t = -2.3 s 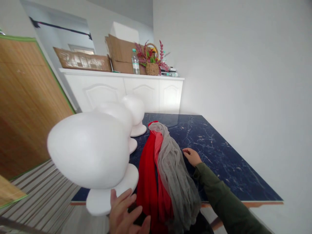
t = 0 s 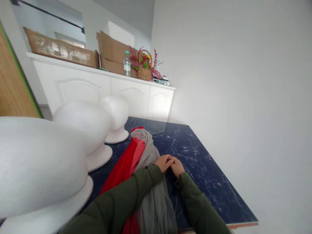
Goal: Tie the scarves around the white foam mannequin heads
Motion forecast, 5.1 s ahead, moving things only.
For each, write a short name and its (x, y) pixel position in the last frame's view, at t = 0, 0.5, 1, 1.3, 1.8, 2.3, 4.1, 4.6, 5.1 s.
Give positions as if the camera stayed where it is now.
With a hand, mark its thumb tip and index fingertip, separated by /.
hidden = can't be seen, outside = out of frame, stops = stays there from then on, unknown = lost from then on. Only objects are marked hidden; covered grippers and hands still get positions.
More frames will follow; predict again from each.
white foam mannequin head: (41, 172) (41, 172) (41, 172) (41, 172) (41, 172) (41, 172) (41, 172) (31, 178) (161, 136)
right hand: (169, 163)/(165, 160) (167, 164)/(162, 162) (167, 165)/(162, 162) (167, 165)/(162, 162) (167, 165)/(162, 162) (167, 165)/(162, 162) (163, 165)/(160, 161) (55, 218)/(48, 187) (149, 166)/(152, 153)

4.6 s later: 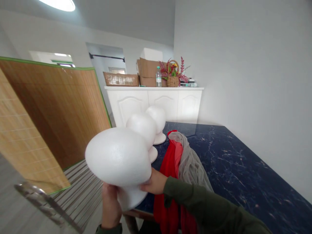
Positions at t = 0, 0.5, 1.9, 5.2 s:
white foam mannequin head: (121, 162) (202, 136) (218, 141) (218, 141)
gray scarf: (192, 168) (192, 168) (190, 178) (235, 173)
right hand: (141, 190)/(135, 169) (196, 163)/(196, 152) unknown

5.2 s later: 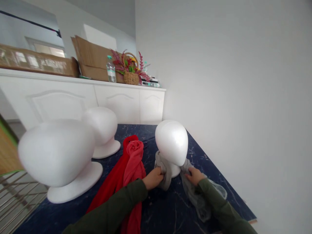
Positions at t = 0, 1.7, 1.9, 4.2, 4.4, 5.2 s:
white foam mannequin head: (172, 146) (184, 134) (187, 129) (188, 131) stops
white foam mannequin head: (62, 158) (62, 158) (62, 158) (66, 156) (82, 155) (152, 154)
gray scarf: (185, 175) (178, 155) (182, 145) (180, 150) stops
coral pink scarf: (134, 175) (134, 175) (134, 175) (176, 209) (176, 210) outside
left hand: (163, 179)/(172, 178) (180, 155)/(179, 144) (181, 146)/(182, 138) (89, 175)/(53, 167) unknown
right hand: (185, 174)/(186, 174) (184, 156)/(188, 148) (184, 149)/(192, 141) (183, 174)/(178, 176) (183, 174)/(177, 174) (189, 218)/(177, 222)

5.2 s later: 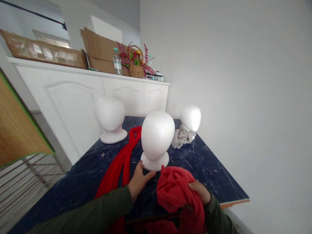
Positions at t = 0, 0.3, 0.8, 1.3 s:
coral pink scarf: (179, 193) (155, 203) (143, 204) (144, 163)
left hand: (154, 168)/(144, 159) (148, 192)/(156, 184) (122, 186)/(136, 180) (136, 117)/(150, 123)
right hand: (188, 185)/(178, 188) (168, 190)/(160, 189) (176, 183)/(165, 190) (157, 182)/(148, 187)

